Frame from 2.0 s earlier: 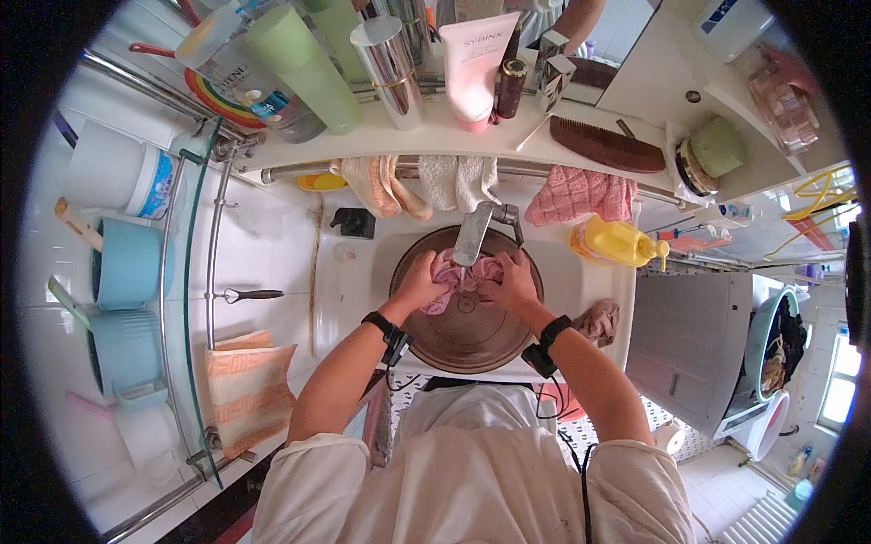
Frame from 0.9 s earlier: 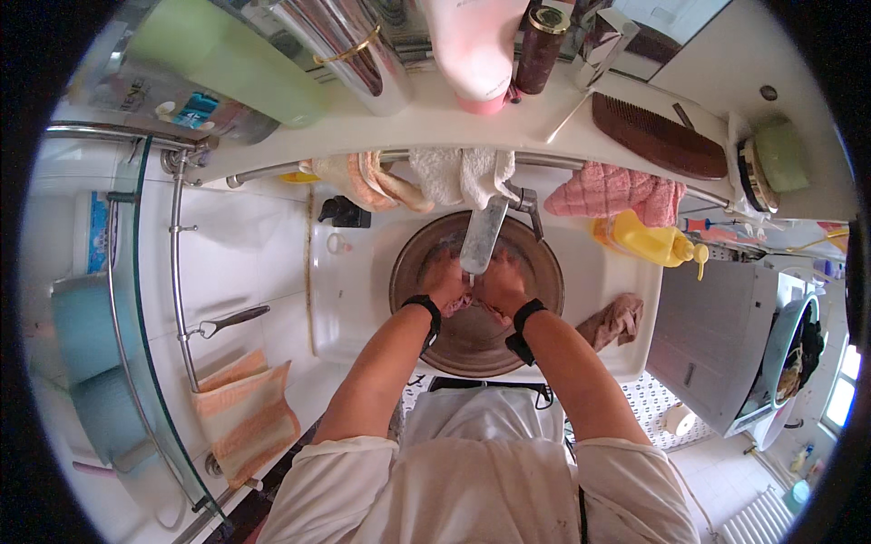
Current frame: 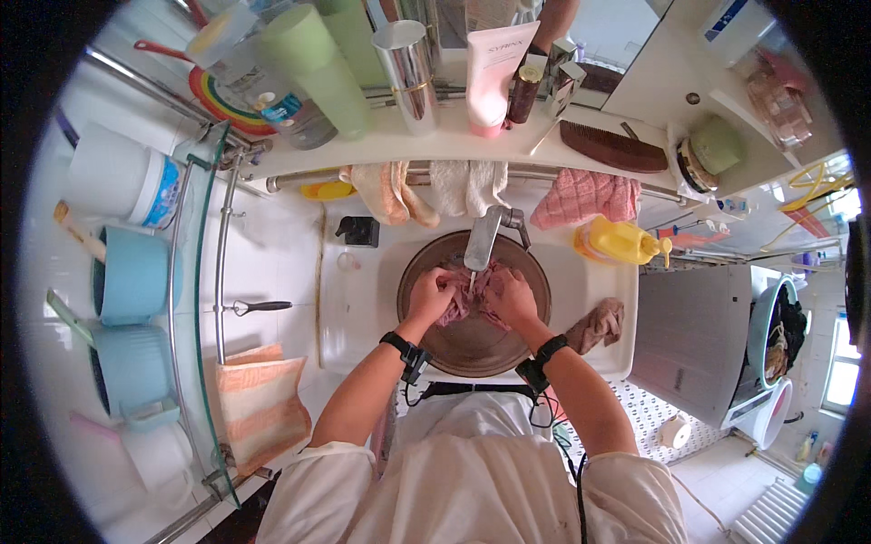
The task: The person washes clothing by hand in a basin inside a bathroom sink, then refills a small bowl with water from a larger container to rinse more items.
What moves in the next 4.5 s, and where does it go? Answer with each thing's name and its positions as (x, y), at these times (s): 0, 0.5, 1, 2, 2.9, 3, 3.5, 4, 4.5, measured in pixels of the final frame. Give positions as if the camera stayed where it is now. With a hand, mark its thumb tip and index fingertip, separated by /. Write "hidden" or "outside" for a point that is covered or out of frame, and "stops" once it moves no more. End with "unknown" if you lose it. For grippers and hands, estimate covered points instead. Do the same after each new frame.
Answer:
left hand: (455, 284)/(450, 277) (500, 301)/(494, 299) (613, 400)/(611, 398) (710, 458)/(707, 456) (756, 438)/(754, 438) (762, 434)/(759, 434) (779, 413)/(777, 413) (783, 391)/(781, 391) (772, 371)/(767, 369)
right hand: (490, 291)/(498, 273) (525, 303)/(526, 297) (623, 417)/(623, 411) (703, 475)/(703, 471) (748, 454)/(748, 451) (753, 451)/(753, 449) (771, 432)/(770, 431) (776, 417)/(775, 416) (766, 414)/(762, 413)

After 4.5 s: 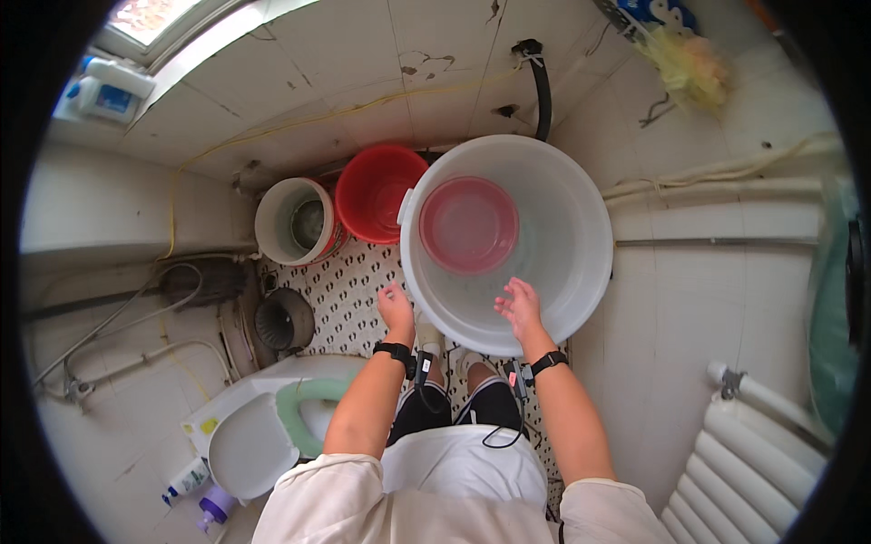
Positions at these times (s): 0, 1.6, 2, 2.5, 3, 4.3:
translucent pink plastic bowl: (470, 224) (485, 250) (490, 246) (524, 284) (561, 374) outside
left hand: (394, 280)/(393, 287) (387, 263)/(397, 284) (385, 260)/(395, 280) (469, 242)/(461, 245) (568, 318)/(552, 320) outside
right hand: (511, 279)/(510, 277) (507, 284)/(519, 275) (508, 291)/(516, 282) (516, 332)/(526, 325) (528, 410)/(540, 405) outside

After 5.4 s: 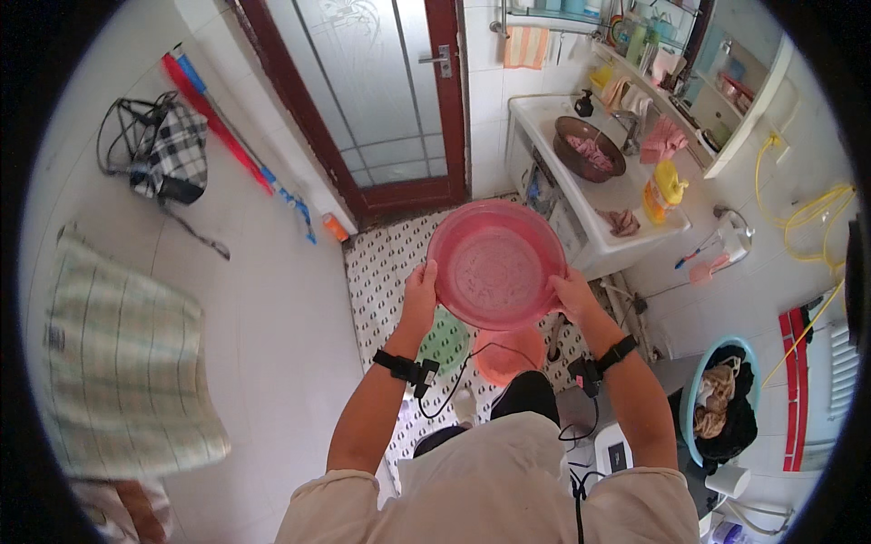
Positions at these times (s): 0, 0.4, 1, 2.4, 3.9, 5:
translucent pink plastic bowl: (497, 264) (496, 165) (542, 124) (597, 162) (611, 161) (620, 193)
left hand: (433, 263)/(445, 266) (440, 155)/(451, 162) (502, 110)/(509, 117) (574, 137)/(565, 147) (584, 154)/(576, 161) (603, 161)/(595, 171)
right hand: (549, 282)/(544, 271) (546, 179)/(541, 173) (577, 147)/(577, 143) (612, 186)/(619, 187) (642, 155)/(643, 169) (635, 223)/(637, 233)

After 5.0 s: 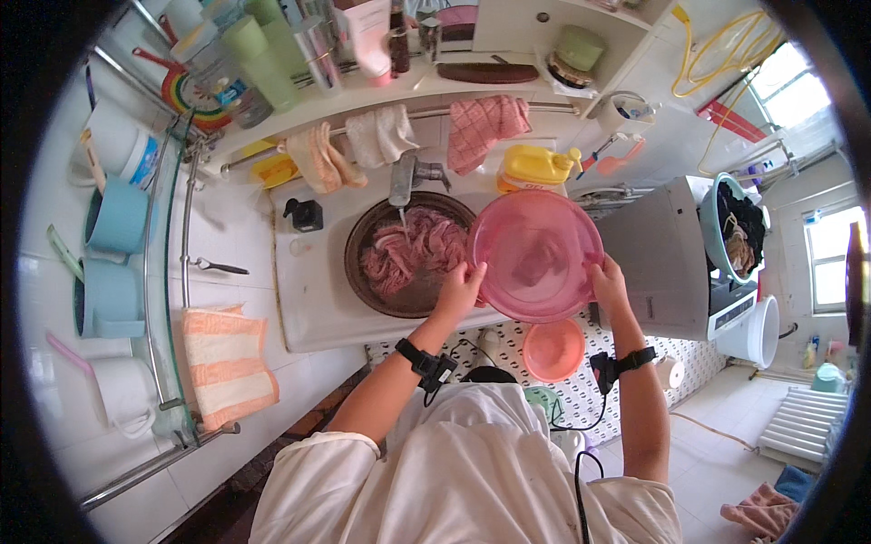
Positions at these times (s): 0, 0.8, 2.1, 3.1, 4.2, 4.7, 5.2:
translucent pink plastic bowl: (535, 254) (559, 261) (560, 263) (553, 260) (601, 351) (555, 353) (554, 350)
left hand: (477, 258)/(481, 271) (521, 260)/(504, 267) (522, 261)/(512, 259) (515, 262)/(492, 254) (579, 332)/(576, 314) (548, 341)/(538, 331) (550, 342)/(543, 332)
right hand: (591, 262)/(589, 256) (604, 270)/(613, 261) (603, 271)/(605, 265) (592, 262)/(606, 252) (604, 387)/(609, 380) (542, 380)/(547, 380) (545, 370)/(545, 377)

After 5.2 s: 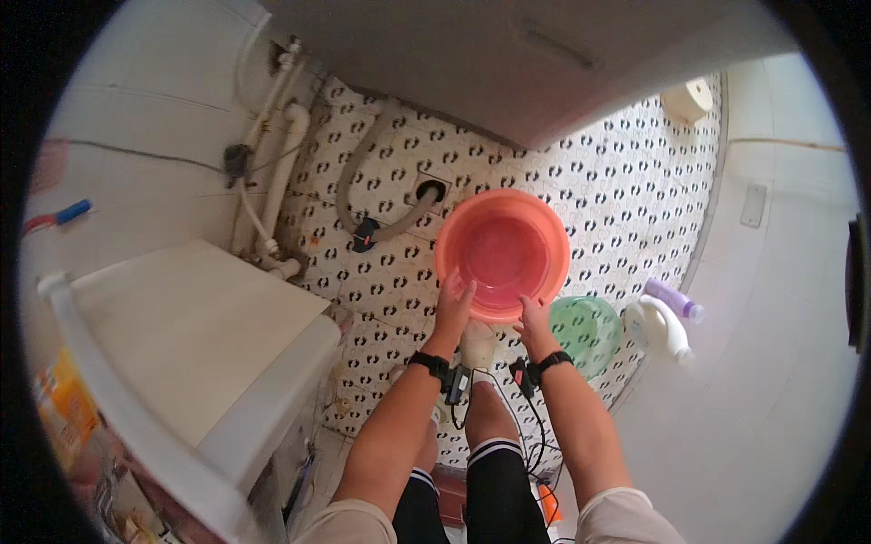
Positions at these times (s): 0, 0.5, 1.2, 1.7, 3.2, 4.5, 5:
wet pink garment: (182, 521) (182, 521) (186, 491) (196, 476) (194, 504) (208, 495) (222, 510)
translucent pink plastic bowl: (501, 258) (488, 332) stops
metal faucet handle: (106, 495) (106, 495) (106, 495) (113, 490) (117, 470) stops
left hand: (473, 276)/(456, 263) (321, 482)/(306, 431) (218, 507)/(194, 494) (215, 493)/(204, 484) (218, 519)/(199, 507) (217, 501)/(203, 491) (239, 514)/(192, 489)
right hand: (522, 291)/(535, 290) (367, 424)/(364, 371) (197, 492)/(157, 458) (141, 461)/(128, 433) (195, 507)/(179, 480) (217, 499)/(188, 472) (229, 508)/(182, 475)

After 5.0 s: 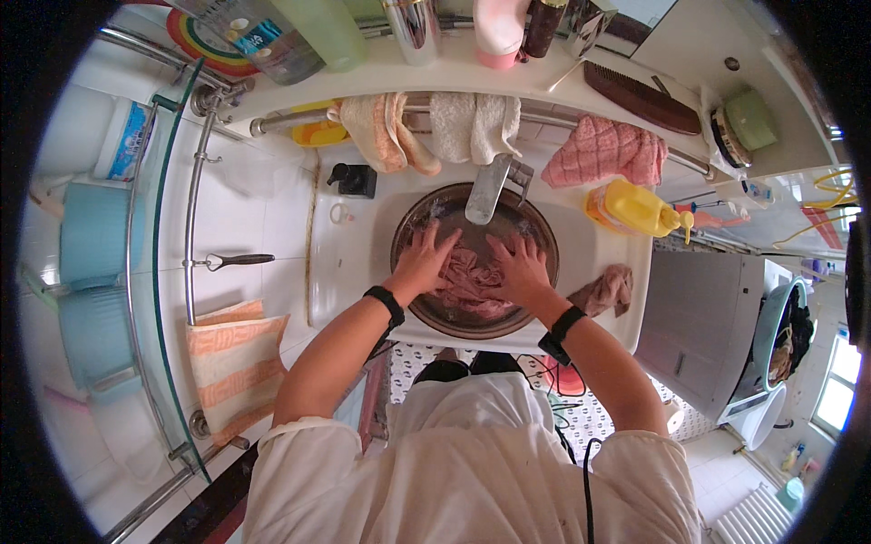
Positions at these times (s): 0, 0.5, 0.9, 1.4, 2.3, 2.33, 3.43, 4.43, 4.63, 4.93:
left hand: (446, 284)/(459, 235) (453, 278)/(452, 269) (456, 276)/(444, 246) (455, 278)/(446, 247) (452, 285)/(446, 273) (452, 285)/(446, 272) (458, 294)/(458, 265) (453, 280)/(442, 247) (453, 276)/(452, 229) (452, 296)/(457, 257)
right hand: (486, 291)/(495, 238) (484, 278)/(490, 269) (484, 274)/(495, 261) (502, 274)/(516, 238) (480, 287)/(489, 271) (481, 287)/(490, 273) (481, 297)/(485, 262) (496, 287)/(510, 252) (494, 283)/(507, 237) (481, 299)/(483, 257)

